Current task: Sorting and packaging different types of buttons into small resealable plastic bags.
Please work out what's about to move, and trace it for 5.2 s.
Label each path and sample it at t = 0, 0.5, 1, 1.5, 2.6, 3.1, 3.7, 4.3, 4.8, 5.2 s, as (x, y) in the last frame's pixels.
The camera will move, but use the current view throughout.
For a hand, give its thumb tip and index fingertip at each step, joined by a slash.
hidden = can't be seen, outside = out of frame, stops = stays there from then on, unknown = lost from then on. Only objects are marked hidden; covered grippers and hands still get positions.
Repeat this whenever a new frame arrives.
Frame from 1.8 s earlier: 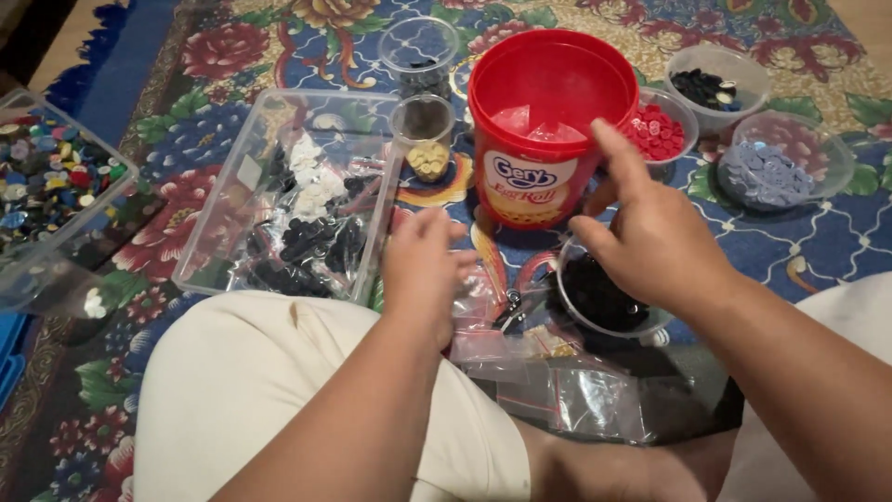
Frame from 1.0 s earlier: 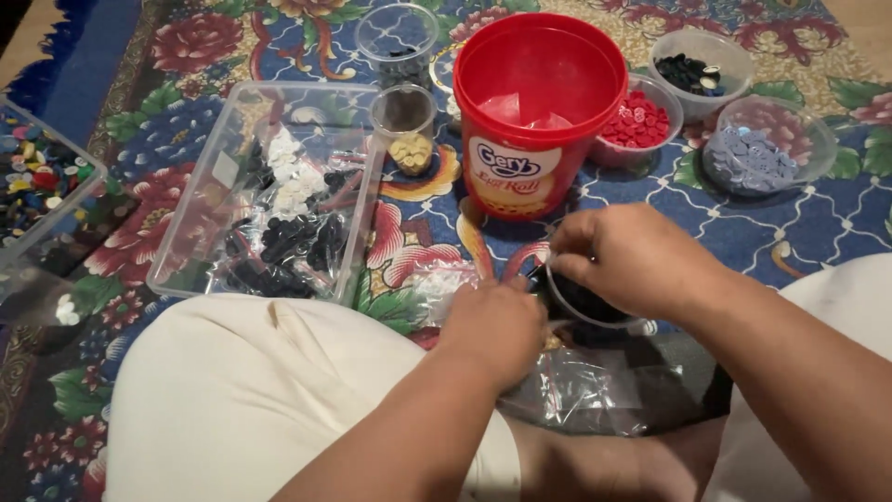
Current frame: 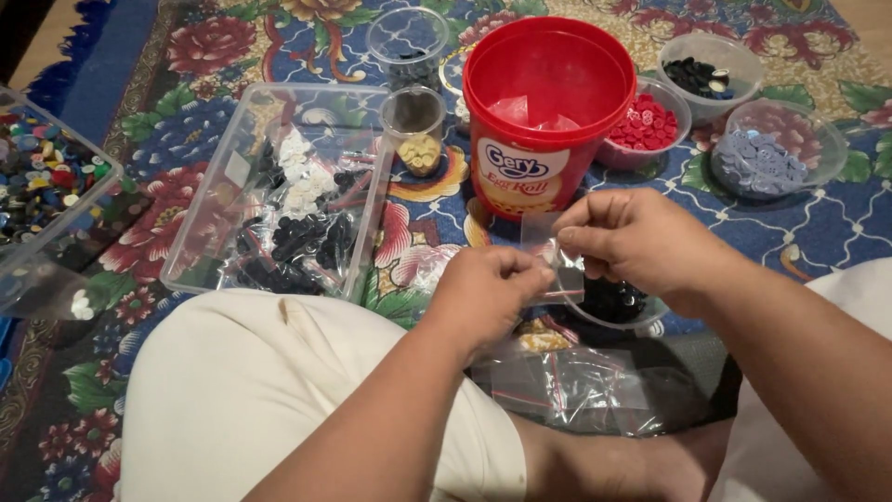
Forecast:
small clear zip bag: (551, 258) (518, 247) (510, 275) (530, 258) (538, 271) (538, 278) (528, 269) (538, 275) (542, 277) (548, 280)
left hand: (546, 280)/(544, 278) (539, 267)/(532, 273) (515, 228)/(503, 265) (553, 296)/(524, 200) (521, 293)/(506, 281) (555, 304)/(538, 267) (543, 293)/(522, 262) (553, 303)/(534, 263) (557, 311)/(539, 267) (571, 313)/(544, 263)
right hand: (567, 240)/(559, 238) (548, 240)/(543, 215) (531, 270)/(531, 260) (549, 244)/(542, 252) (546, 266)/(541, 261) (555, 275)/(555, 257) (582, 308)/(577, 267) (610, 272)/(595, 272) (604, 261)/(595, 271) (574, 266)/(555, 259)

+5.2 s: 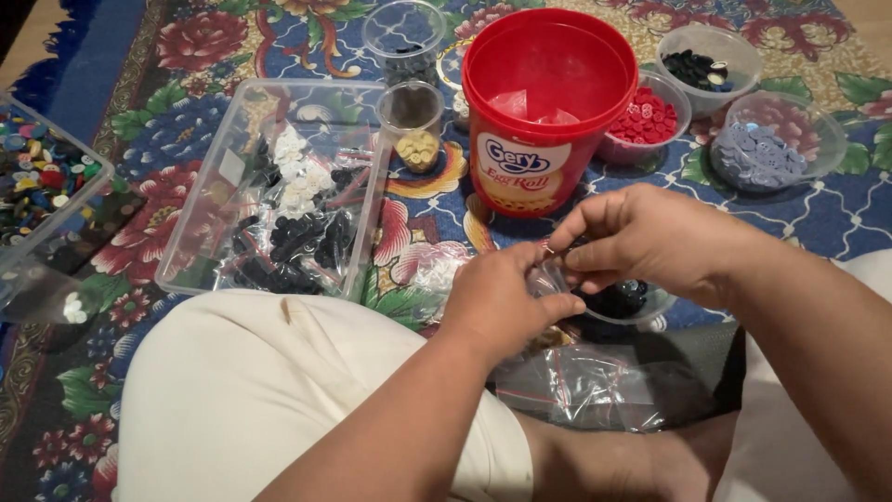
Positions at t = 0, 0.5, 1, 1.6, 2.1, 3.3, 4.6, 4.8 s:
right hand: (574, 264)/(555, 256) (577, 263)/(564, 262) (584, 269)/(559, 260) (583, 268)/(562, 261) (580, 266)/(560, 258) (583, 256)/(555, 247) (605, 269)/(602, 266) (591, 259)/(567, 259)

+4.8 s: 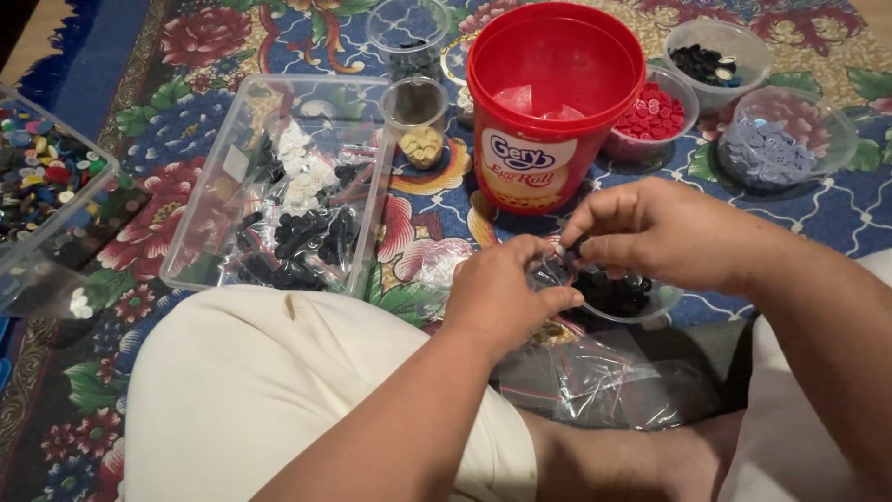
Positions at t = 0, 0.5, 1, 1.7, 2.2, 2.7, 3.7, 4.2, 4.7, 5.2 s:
small clear zip bag: (551, 271) (549, 272) (545, 262) (548, 266) (546, 266) (547, 268) (553, 271) (552, 269) (553, 270) (535, 241)
left hand: (570, 304)/(548, 259) (571, 303)/(546, 255) (567, 292)/(548, 250) (565, 300)/(547, 253) (568, 297)/(545, 249) (566, 300)/(546, 252) (574, 304)/(550, 251) (573, 301)/(552, 251) (573, 300)/(550, 253) (573, 264)/(541, 216)
right hand: (594, 257)/(570, 257) (584, 277)/(573, 259) (594, 280)/(590, 260) (585, 258)/(562, 259) (600, 258)/(585, 246) (605, 261)/(603, 270) (582, 241)/(571, 254) (589, 263)/(571, 259) (572, 257)/(568, 254) (581, 297)/(585, 284)

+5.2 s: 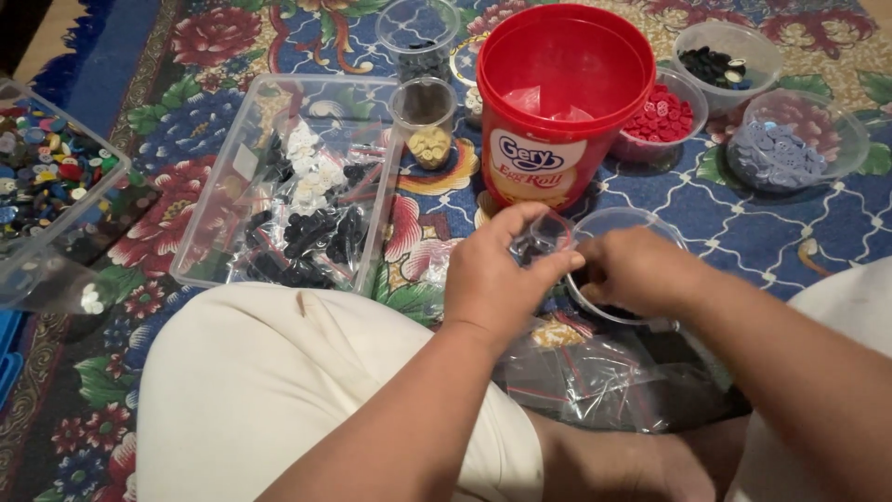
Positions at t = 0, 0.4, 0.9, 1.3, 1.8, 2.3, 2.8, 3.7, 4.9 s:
small clear zip bag: (539, 241) (551, 264) (556, 271) (557, 269) (557, 268) (558, 268) (557, 268) (578, 245) (553, 274)
left hand: (577, 264)/(545, 217) (573, 296)/(551, 248) (577, 304)/(554, 254) (579, 300)/(555, 250) (579, 298)/(554, 257) (580, 299)/(557, 262) (577, 301)/(553, 267) (561, 249)/(576, 233) (547, 249)/(546, 244)
right hand: (585, 298)/(589, 285) (608, 266)/(605, 271) (589, 254)/(577, 263) (592, 250)/(581, 256) (592, 258)/(570, 257) (582, 265)/(564, 261) (584, 270)/(552, 249) (601, 206)/(596, 214) (562, 251)/(560, 248)

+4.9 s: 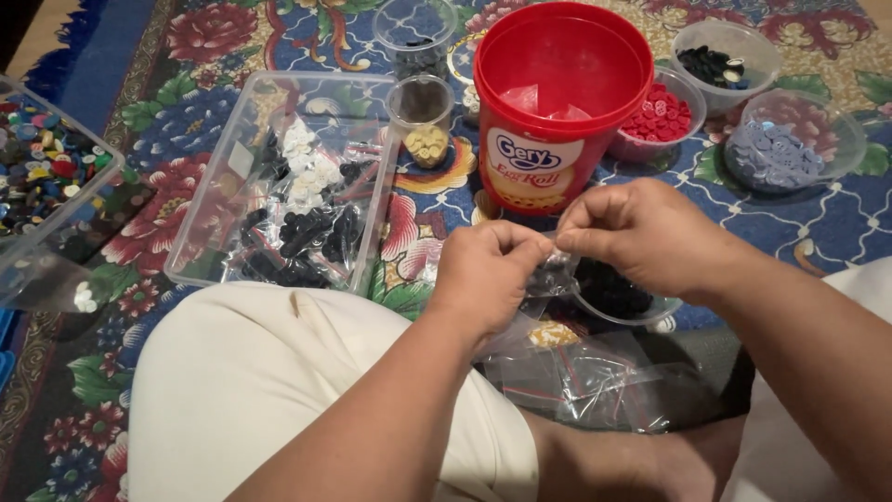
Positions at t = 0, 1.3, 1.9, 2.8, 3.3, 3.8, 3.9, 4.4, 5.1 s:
small clear zip bag: (552, 272) (282, 158) stops
small clear zip bag: hidden (539, 249) (543, 256) (535, 262) (533, 274) (523, 265) (525, 263) (520, 284) (519, 268)
small clear zip bag: hidden (525, 231) (498, 209) (466, 231) (448, 243) stops
left hand: (546, 247)/(546, 242) (555, 238)/(523, 240) (541, 235)/(515, 205) (535, 292)/(526, 218) (559, 288)/(543, 275) (537, 284)/(519, 280) (540, 281)/(515, 283) (534, 280)/(514, 292) (545, 307)/(523, 261)
right hand: (561, 249)/(559, 246) (559, 253)/(562, 246) (555, 207)/(557, 250) (559, 277)/(566, 285) (562, 280)/(558, 282) (547, 276)/(549, 271) (551, 266)/(554, 261) (542, 281)/(539, 270) (546, 273)/(545, 280)

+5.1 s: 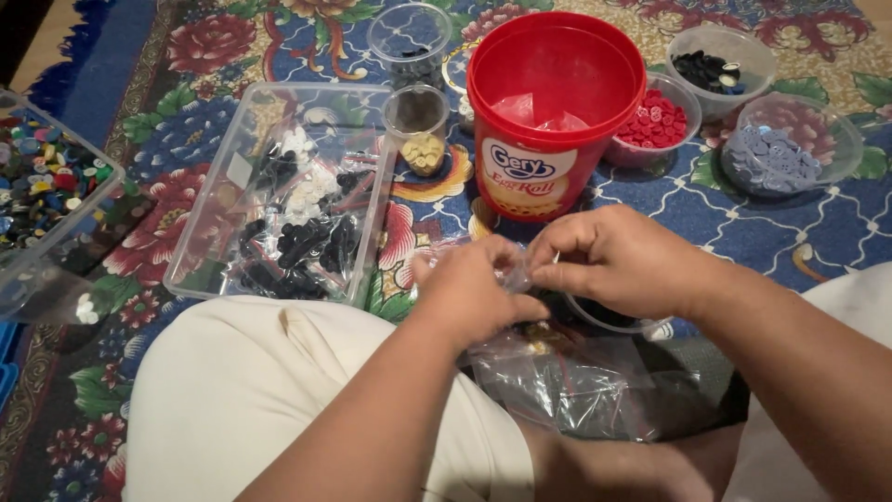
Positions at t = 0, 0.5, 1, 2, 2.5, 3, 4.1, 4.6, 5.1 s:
small clear zip bag: (516, 275) (522, 280) (519, 279) (528, 278) (538, 282) (547, 294) stops
left hand: (542, 314)/(520, 267) (548, 321)/(538, 290) (533, 292)/(511, 276) (530, 309)/(515, 280) (554, 306)/(537, 273) (569, 325)/(546, 288) (556, 324)/(539, 291) stops
right hand: (542, 281)/(542, 288) (552, 296)/(547, 316) (554, 261)/(540, 259) (606, 279)/(599, 273) (558, 284)/(556, 277) (556, 284)/(551, 275) (564, 291)/(555, 295) (569, 289)/(552, 288) (566, 285)/(549, 291)

